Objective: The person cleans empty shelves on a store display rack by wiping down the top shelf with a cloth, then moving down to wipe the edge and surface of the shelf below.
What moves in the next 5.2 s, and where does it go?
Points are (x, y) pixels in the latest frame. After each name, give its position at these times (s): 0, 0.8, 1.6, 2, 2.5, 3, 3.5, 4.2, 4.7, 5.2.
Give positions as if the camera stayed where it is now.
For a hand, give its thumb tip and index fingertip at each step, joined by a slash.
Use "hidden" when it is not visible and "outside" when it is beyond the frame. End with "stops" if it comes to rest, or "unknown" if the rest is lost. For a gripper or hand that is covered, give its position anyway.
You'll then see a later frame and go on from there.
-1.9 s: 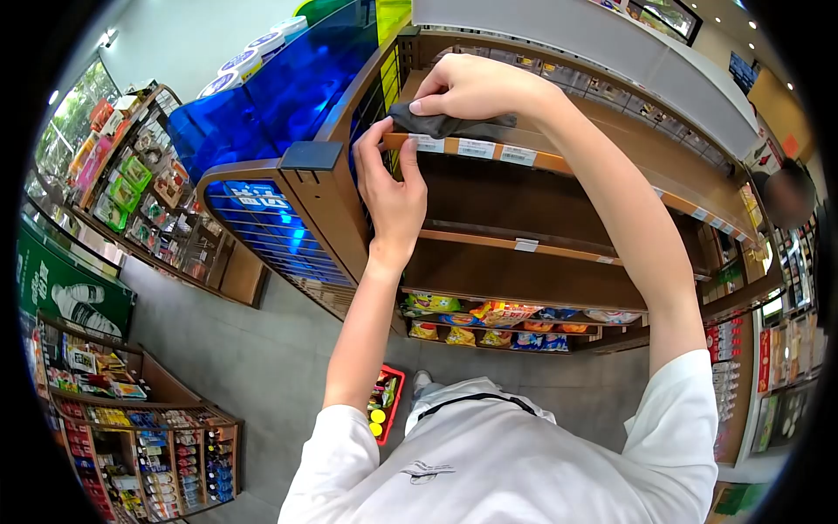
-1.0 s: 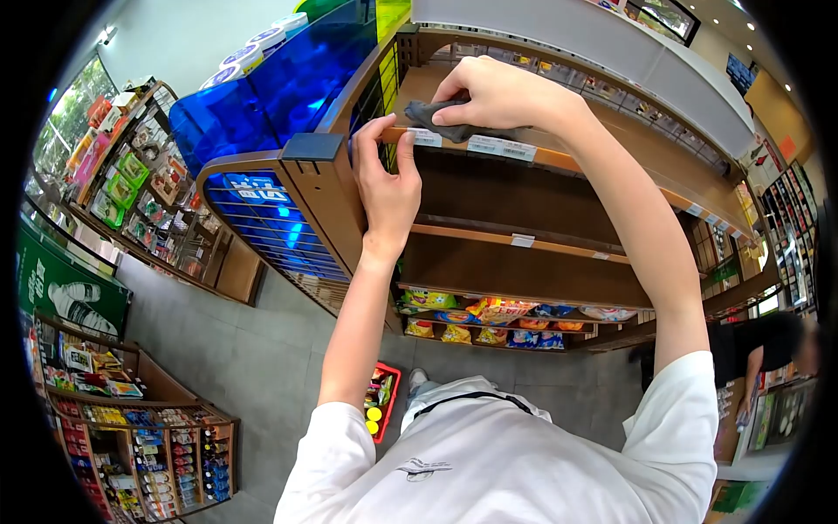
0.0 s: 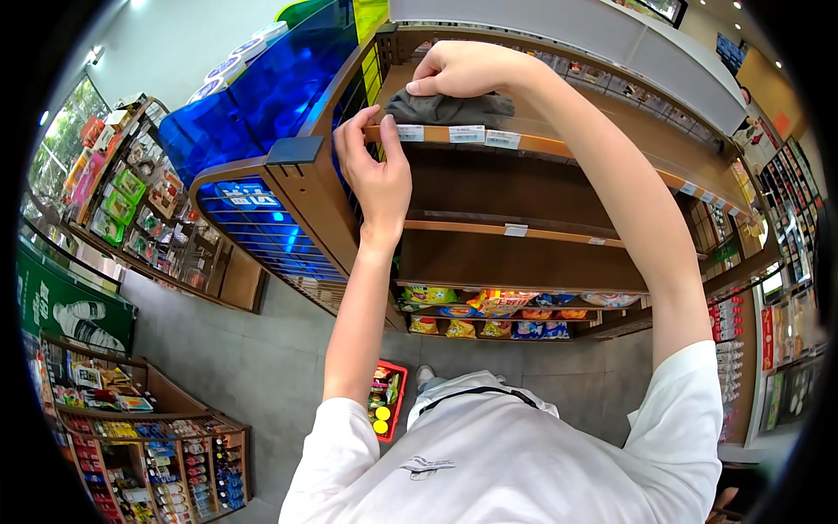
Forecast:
dark gray cloth: (449, 109) (459, 108) (502, 109) (503, 112) (503, 109) (502, 111) (502, 113) (524, 119) (546, 130) (553, 131)
left hand: (389, 119)/(377, 108) (387, 117)/(376, 112) (386, 120)/(374, 109) (469, 159)/(482, 131) (475, 154)/(483, 128) (442, 122)/(445, 97) (443, 112)/(449, 113) (442, 109)/(444, 116) (434, 110)/(436, 116) (509, 128)/(512, 118)
right hand: (408, 93)/(417, 89) (416, 86)/(428, 81) (463, 82)/(474, 85) (461, 90)/(475, 87) (461, 92)/(476, 86) (461, 93)/(476, 88) (462, 94)/(476, 91) (487, 91)/(492, 90) (516, 98)/(524, 104) (523, 99)/(532, 106)

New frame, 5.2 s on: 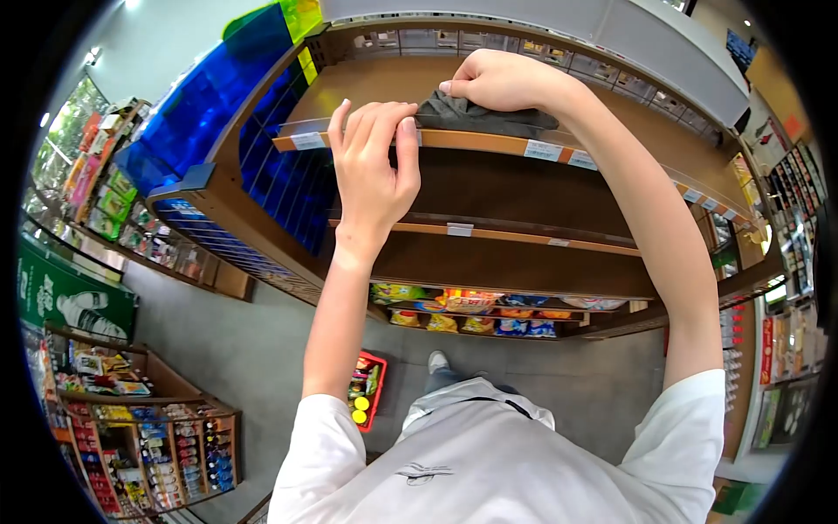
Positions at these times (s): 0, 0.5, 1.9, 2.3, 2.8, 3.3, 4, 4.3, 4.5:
dark gray cloth: (483, 119) (507, 120) (550, 129) (558, 131) (570, 137) (594, 141) (614, 147) (621, 151) (629, 155)
left hand: (408, 123)/(413, 111) (406, 122)/(414, 113) (471, 119)/(476, 113) (493, 117)/(498, 119) (520, 120)/(524, 120) (549, 126)/(552, 124) (573, 139)/(576, 133) (589, 147)/(596, 141) (586, 146)/(592, 139)
right hand: (438, 87)/(461, 94) (465, 91)/(481, 95) (516, 94)/(534, 110) (524, 96)/(541, 112) (543, 100)/(562, 119) (568, 106)/(594, 127) (594, 111)/(606, 131) (601, 116)/(619, 139) (613, 122)/(630, 145)

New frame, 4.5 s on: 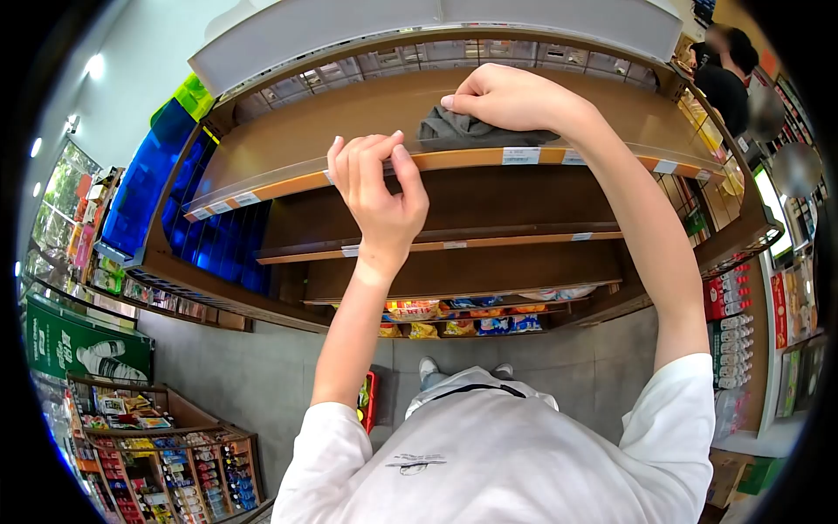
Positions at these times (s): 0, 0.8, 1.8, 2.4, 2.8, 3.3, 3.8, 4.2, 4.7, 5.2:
dark gray cloth: (481, 134) (476, 136) (519, 133) (550, 133) (548, 135) (575, 136) (576, 135) (604, 138) (623, 142) (640, 142)
left hand: (398, 149)/(399, 140) (412, 140)/(413, 132) (480, 137)/(478, 130) (475, 134)/(477, 127) (519, 140)/(521, 133) (515, 145)/(523, 131) (559, 145)/(567, 136) (586, 145)/(593, 134) (590, 154)/(601, 139) (646, 163)/(648, 149)
right hand: (441, 106)/(484, 122) (459, 105)/(474, 117) (485, 106)/(507, 121) (522, 101)/(538, 120) (523, 100)/(531, 114) (561, 103)/(569, 123) (562, 104)/(571, 122) (589, 102)/(597, 122) (609, 108)/(617, 125) (627, 111)/(631, 125)

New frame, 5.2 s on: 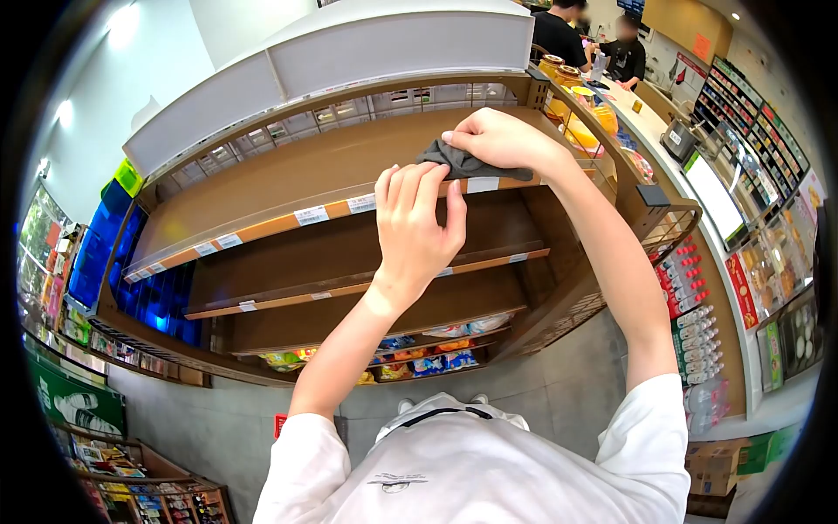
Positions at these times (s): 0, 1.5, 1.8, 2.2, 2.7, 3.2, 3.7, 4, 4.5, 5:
dark gray cloth: (469, 164) (545, 152) (566, 151) (574, 111) (542, 88) (343, 92) (200, 138) (172, 155) (118, 211) (116, 250)
left hand: (450, 186)/(445, 171) (461, 175)/(463, 172) (461, 176)/(463, 172) (460, 180)/(463, 170) (383, 198)/(386, 185) (224, 256)/(218, 249) (176, 302)/(171, 296) (151, 315)/(140, 312) (148, 283)/(118, 277) (154, 277)/(126, 268)
right hand: (440, 137)/(461, 149) (515, 131)/(526, 141) (547, 134)/(557, 144) (563, 75)/(563, 87) (545, 29)/(530, 38) (305, 50)/(330, 58) (198, 130)/(184, 119) (171, 145)/(157, 138) (119, 216)/(111, 205) (116, 256)/(113, 245)

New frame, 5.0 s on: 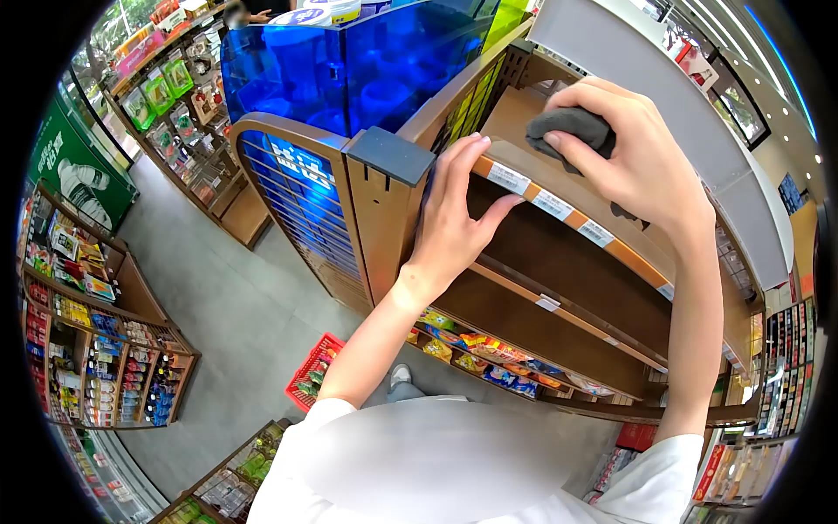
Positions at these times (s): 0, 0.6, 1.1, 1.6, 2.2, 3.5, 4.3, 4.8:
dark gray cloth: (576, 135) (509, 130) (543, 160) (560, 176) (591, 199) (635, 230) (644, 240) (668, 259)
left hand: (512, 197)/(489, 138) (516, 198)/(474, 136) (509, 177)/(481, 136) (508, 177)/(479, 136) (505, 174)/(478, 137) (557, 202)/(521, 134) (601, 239)/(581, 159) (602, 237)/(581, 162)
right hand: (561, 137)/(558, 108) (507, 145)/(498, 110) (523, 150)/(525, 121) (530, 157)/(539, 133) (560, 177)/(568, 156) (607, 211)/(613, 190) (615, 222)/(620, 198) (644, 243)/(649, 221)

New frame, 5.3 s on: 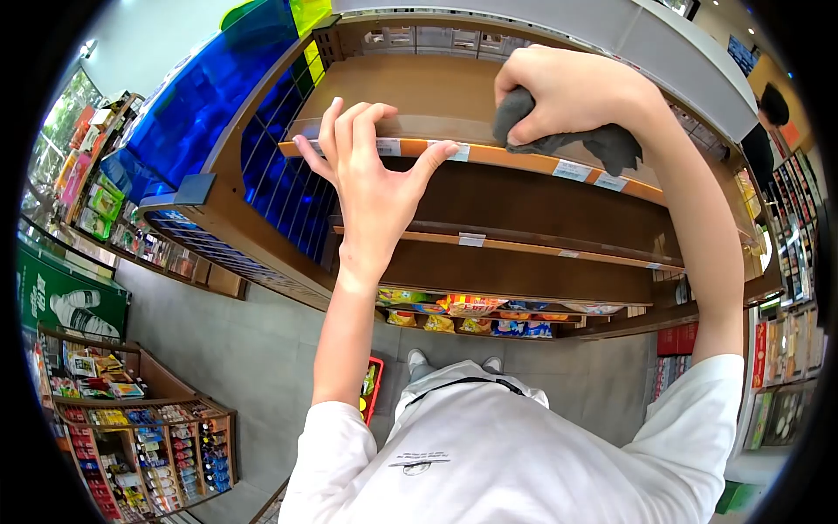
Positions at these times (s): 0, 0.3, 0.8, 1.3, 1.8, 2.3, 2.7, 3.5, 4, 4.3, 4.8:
dark gray cloth: (566, 139) (585, 143) (601, 139) (602, 143) (640, 158) (655, 163) (653, 165) (669, 176) (680, 182) (686, 182) (685, 176)
left hand: (450, 150)/(393, 111) (445, 150)/(391, 114) (486, 163)/(423, 91) (577, 174)/(534, 103) (574, 174)/(540, 115) (575, 175)/(542, 116) (600, 182)/(581, 135) (626, 189)/(622, 152) (625, 187)/(617, 159) (623, 187)/(618, 159) (656, 199)/(649, 162)
right hand: (523, 137)/(520, 107) (540, 140)/(538, 107) (564, 151)/(564, 125) (566, 154)/(567, 126) (608, 162)/(605, 140) (624, 167)/(624, 146) (624, 170)/(622, 149) (647, 179)/(644, 155) (660, 184)/(656, 162) (663, 184)/(660, 160) (674, 185)/(668, 164)

